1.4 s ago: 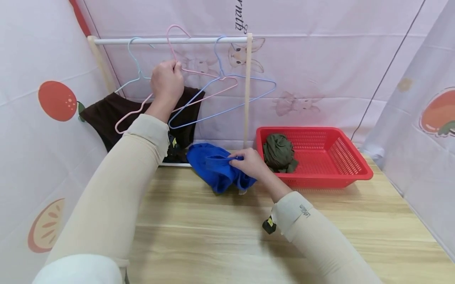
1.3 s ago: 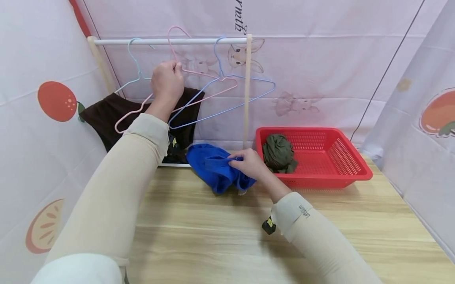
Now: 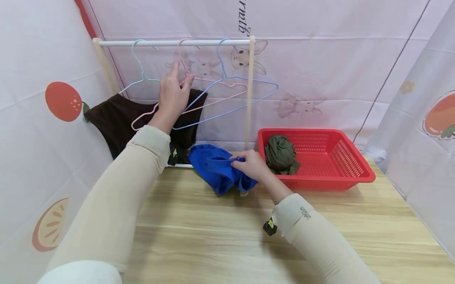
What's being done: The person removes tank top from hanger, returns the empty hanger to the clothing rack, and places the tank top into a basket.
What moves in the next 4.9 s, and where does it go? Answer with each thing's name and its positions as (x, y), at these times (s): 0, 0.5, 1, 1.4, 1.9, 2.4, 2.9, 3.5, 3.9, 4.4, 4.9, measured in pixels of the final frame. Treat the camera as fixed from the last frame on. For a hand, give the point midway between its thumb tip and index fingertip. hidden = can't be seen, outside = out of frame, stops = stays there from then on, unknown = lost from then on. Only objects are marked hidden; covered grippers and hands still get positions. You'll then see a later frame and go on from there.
blue tank top: (221, 169) (220, 169) (224, 171) (226, 163) (224, 162) (221, 159) (221, 155) (221, 149) (219, 149) (225, 152) (228, 151)
left hand: (185, 68) (199, 86) (221, 127) (232, 148) (236, 155) (233, 151) (222, 145) (225, 141) (218, 138) (216, 136) (221, 141)
right hand: (228, 161) (226, 160) (228, 155) (230, 147) (228, 142) (224, 140) (230, 139) (214, 160) (220, 160) (229, 146) (233, 142)

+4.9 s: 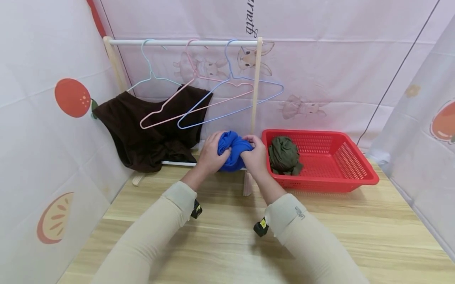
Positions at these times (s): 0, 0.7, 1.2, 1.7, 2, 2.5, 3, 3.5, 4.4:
blue tank top: (233, 151) (234, 144) (232, 144) (227, 136) (228, 146) (232, 146) (234, 142) (241, 141) (254, 151)
left hand: (226, 140) (234, 140) (229, 137) (223, 126) (224, 125) (218, 131) (220, 137) (232, 139) (243, 138)
right hand: (238, 142) (237, 132) (238, 131) (230, 146) (221, 152) (241, 145) (247, 131) (245, 128) (253, 138)

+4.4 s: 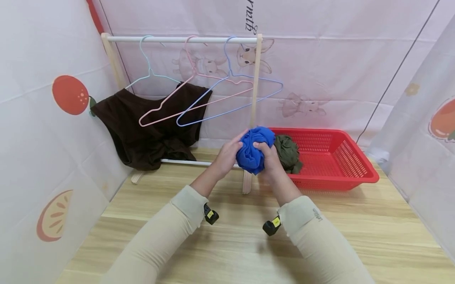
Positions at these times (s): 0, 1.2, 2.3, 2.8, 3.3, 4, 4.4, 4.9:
blue tank top: (254, 149) (256, 143) (311, 133) (308, 147) (305, 152) stops
left hand: (243, 136) (252, 135) (294, 161) (294, 165) stops
right hand: (253, 136) (253, 137) (311, 127) (307, 140) (302, 144) (296, 153) stops

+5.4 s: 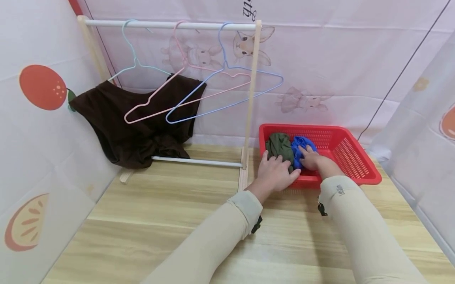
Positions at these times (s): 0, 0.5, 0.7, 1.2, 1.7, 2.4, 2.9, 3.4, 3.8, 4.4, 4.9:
blue tank top: (303, 151) (302, 151) (303, 152) (301, 155) (312, 154) stops
left hand: (291, 166) (290, 165) (288, 160) (274, 154) (242, 145) (191, 141) (142, 101) (128, 65) (130, 62) (135, 65) (129, 58)
right hand: (295, 153) (300, 145) (302, 141) (296, 138) (260, 115) (242, 110) stops

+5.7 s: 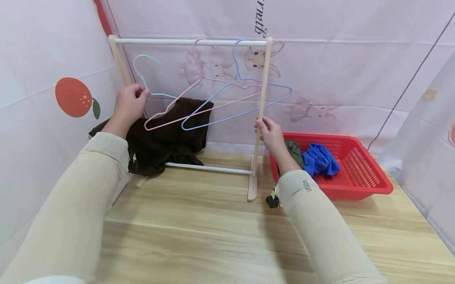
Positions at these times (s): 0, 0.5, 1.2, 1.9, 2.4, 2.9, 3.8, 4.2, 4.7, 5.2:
mint green hanger: (149, 105) (148, 124) (144, 138) (154, 143) (162, 144) (181, 139) (209, 139) stops
dark brown tank top: (154, 138) (158, 148) (157, 155) (157, 157) (160, 159) (175, 157) (203, 172) (204, 171) (208, 170) (213, 165)
left hand: (145, 93) (144, 110) (138, 129) (154, 141) (163, 142) (181, 134) (209, 127) (207, 127) (205, 125) (204, 124)
right hand: (253, 120) (253, 119) (253, 120) (253, 119) (257, 120) (234, 137) (237, 141) (249, 141) (263, 137) (272, 133)

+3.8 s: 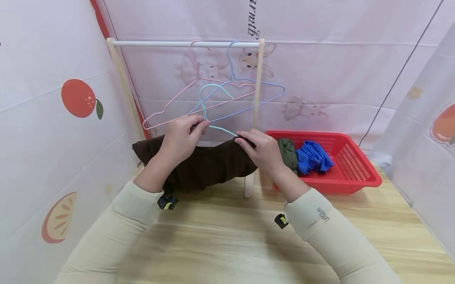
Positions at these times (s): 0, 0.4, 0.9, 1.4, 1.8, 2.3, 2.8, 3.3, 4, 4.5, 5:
dark brown tank top: (199, 166) (201, 165) (205, 164) (209, 159) (210, 159) (213, 159) (213, 160) (212, 161) stops
right hand: (232, 139) (244, 138) (257, 134) (265, 131) (269, 128) (270, 129) (273, 130) (274, 132) (276, 134) (273, 136) (267, 140)

